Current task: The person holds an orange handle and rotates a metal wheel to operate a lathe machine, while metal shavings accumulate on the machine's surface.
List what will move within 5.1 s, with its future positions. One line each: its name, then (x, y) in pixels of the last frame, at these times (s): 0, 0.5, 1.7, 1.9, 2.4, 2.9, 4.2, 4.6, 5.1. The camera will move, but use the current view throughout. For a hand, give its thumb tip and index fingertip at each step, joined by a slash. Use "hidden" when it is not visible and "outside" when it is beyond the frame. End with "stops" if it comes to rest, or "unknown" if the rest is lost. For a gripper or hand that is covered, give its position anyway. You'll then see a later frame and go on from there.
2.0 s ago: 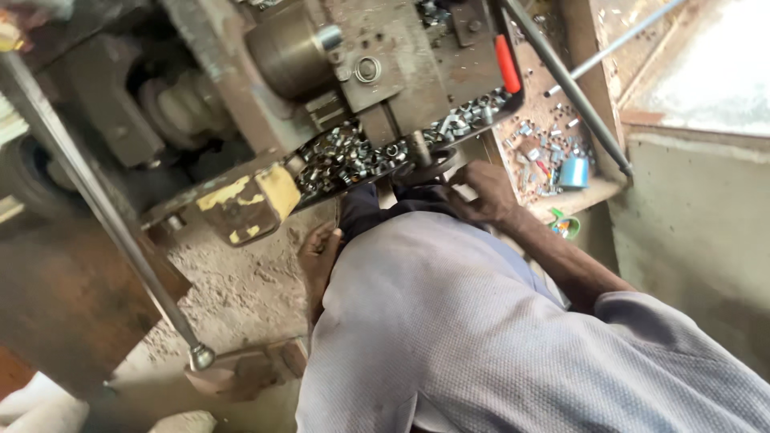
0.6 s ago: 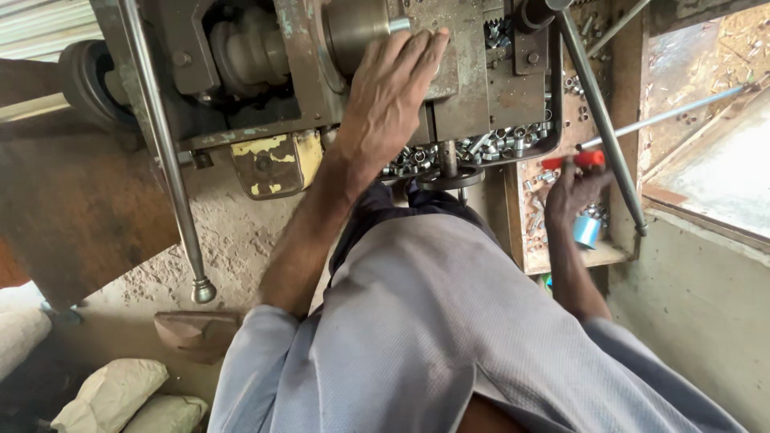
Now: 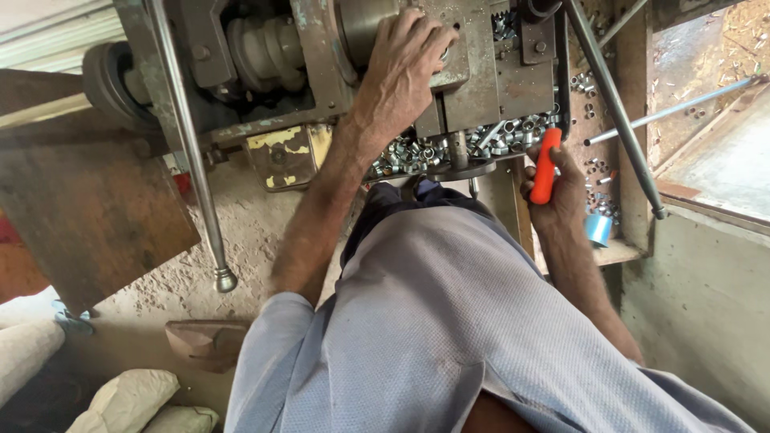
orange plastic handle: (546, 166) (544, 148) (447, 157) (447, 158) (441, 168) (443, 175) (444, 176) (446, 185) (433, 193)
small metal ferrule ring: (444, 54) (447, 27) (422, 149) (421, 151) (444, 154) (461, 171) (429, 161) (432, 167) (424, 170)
left hand: (440, 56)/(450, 37) (448, 56)/(452, 35) (424, 160)/(424, 132) (423, 158)/(425, 134) (456, 187)/(443, 126) (471, 193)/(465, 155) (439, 178)/(437, 144) (435, 177)/(443, 149) (431, 184)/(432, 158)
right hand: (557, 152)/(547, 146) (553, 139)/(546, 120) (465, 171)/(470, 146) (467, 171)/(470, 149) (457, 181)/(463, 151) (458, 170)/(458, 154) (468, 186)/(474, 156) (469, 189)/(476, 161) (458, 196)/(468, 172)

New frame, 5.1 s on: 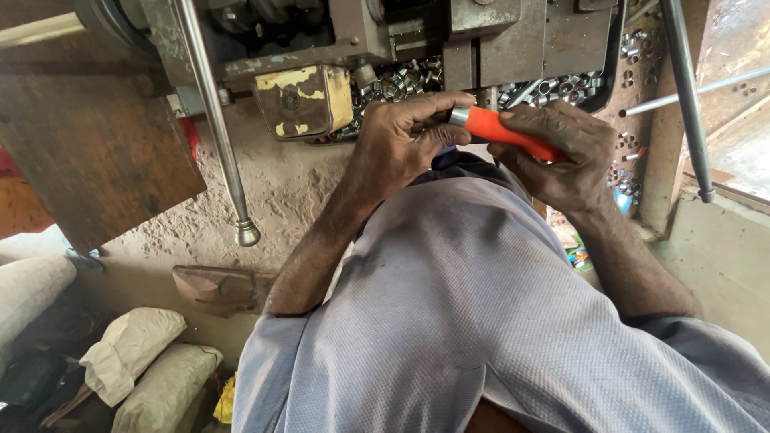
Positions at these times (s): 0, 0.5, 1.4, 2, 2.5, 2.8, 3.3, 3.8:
orange plastic handle: hidden hidden (487, 141) (544, 115) (575, 63) (562, 53) stops
small metal ferrule ring: (460, 115) (456, 123) (459, 153) (438, 136) hidden hidden hidden hidden
left hand: (464, 133)/(469, 102) (464, 139)/(468, 111) (465, 168)/(461, 145) (445, 147)/(440, 135) (396, 123)/(393, 115) (401, 101)/(378, 92) (370, 186)/(367, 181) (359, 215)/(360, 210)
right hand: (492, 149)/(508, 122) (487, 153)/(500, 125) (474, 171)/(489, 136) (508, 157)/(533, 139) (532, 104)/(539, 83) (529, 93)/(553, 81) (489, 177)/(492, 185) (491, 199)/(487, 202)

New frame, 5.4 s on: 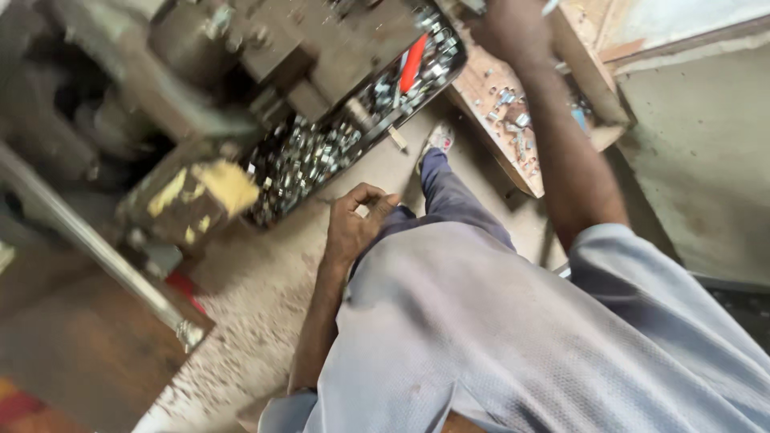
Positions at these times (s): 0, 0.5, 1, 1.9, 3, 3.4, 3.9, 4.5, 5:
metal handwheel: (374, 130) (374, 130) (374, 130) (374, 130) (374, 130) (374, 130) (374, 130) (433, 164) (441, 173)
long steel lever with knob: (78, 235) (78, 235) (78, 235) (78, 235) (78, 235) (78, 235) (171, 233) (140, 256) (147, 269)
dark metal feed lever: hidden (275, 114) (350, 83) (483, 29) outside outside (545, 35) (533, 56) (533, 56)
left hand: (394, 198)/(390, 198) (394, 161)/(460, 111) unknown
right hand: (471, 24)/(488, 10) (347, 155)/(355, 153) (332, 144)/(350, 144) (487, 86)/(510, 105) (685, 6)/(695, 17) (641, 17)/(650, 28) (554, 68)/(577, 56) (466, 182)/(467, 159) (422, 179)/(431, 164)

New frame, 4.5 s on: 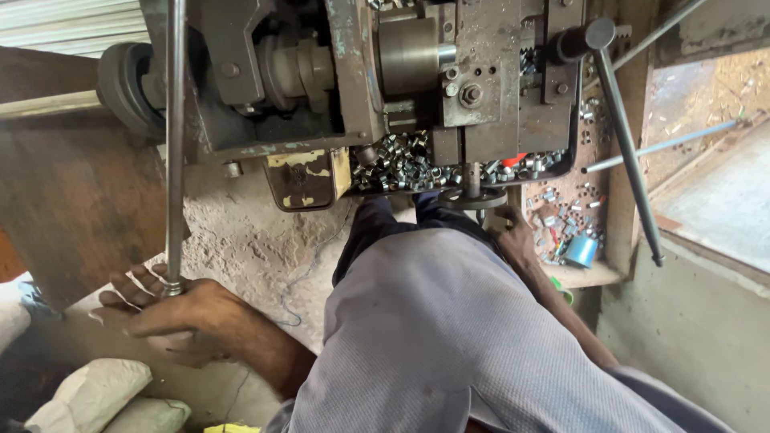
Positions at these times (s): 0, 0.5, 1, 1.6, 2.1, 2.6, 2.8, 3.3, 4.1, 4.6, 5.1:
long steel lever with knob: (176, 126) (150, 114) (150, 98) (171, 108) (178, 108) (173, 109) (176, 108) (179, 110) (173, 102) stops
left hand: (110, 328)/(93, 309) (74, 300)/(81, 283) (78, 288)/(98, 273) (84, 299)/(100, 279) (93, 298)/(98, 286) (72, 295)/(97, 293) (80, 296)/(99, 282) stops
right hand: (490, 228)/(499, 210) (456, 205)/(468, 197) (460, 202)/(471, 176) (454, 215)/(460, 203) (452, 216)/(454, 208) (435, 219)/(447, 220) (443, 222)/(442, 211) (467, 241)/(462, 240) (537, 200)/(500, 220) (540, 196)/(511, 230) (543, 194)/(505, 217)

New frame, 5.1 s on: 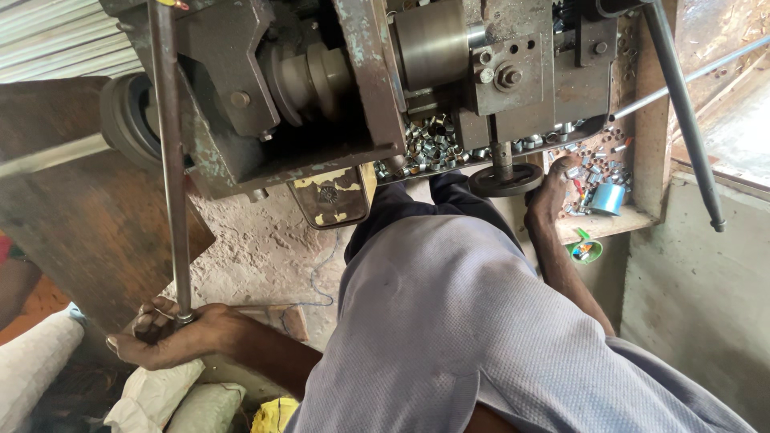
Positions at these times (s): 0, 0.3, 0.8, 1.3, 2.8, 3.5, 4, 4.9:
left hand: (114, 347)/(135, 327) (114, 343)/(131, 324) (114, 340)/(136, 327) (119, 338)/(153, 331) (110, 350)/(117, 327) (114, 350)/(132, 326) (106, 349)/(131, 328) (106, 349)/(121, 329)
right hand: (573, 161)/(530, 185) (569, 160)/(524, 173) (462, 191)/(466, 191) (476, 190)/(472, 188) (572, 162)/(534, 187) (497, 192)/(492, 213) (477, 208)/(470, 211) (485, 210)/(482, 207)

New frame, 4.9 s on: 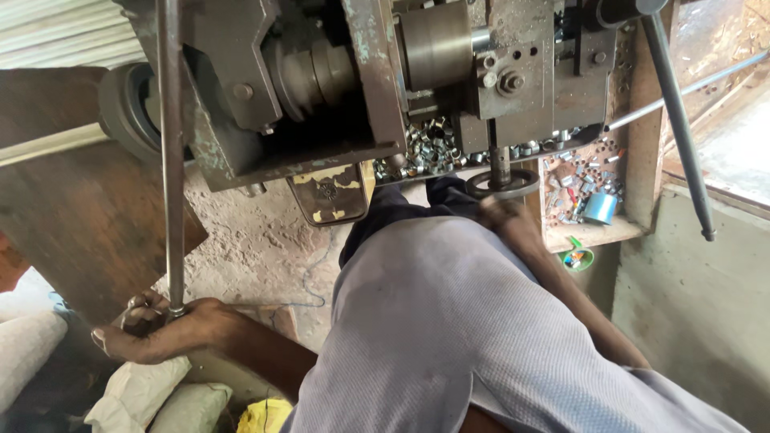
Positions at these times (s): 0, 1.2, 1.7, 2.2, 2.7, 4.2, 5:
left hand: (102, 340)/(117, 320) (108, 339)/(133, 322) (119, 339)/(105, 315) (94, 344)/(122, 322) (101, 343)/(112, 317) (102, 344)/(107, 320) (95, 343)/(119, 326)
right hand: (484, 212)/(481, 208) (485, 198)/(484, 208) (478, 204)/(471, 209) (502, 209)/(493, 212) (547, 176)/(520, 175) (482, 208)/(473, 216) (473, 200)/(466, 192)

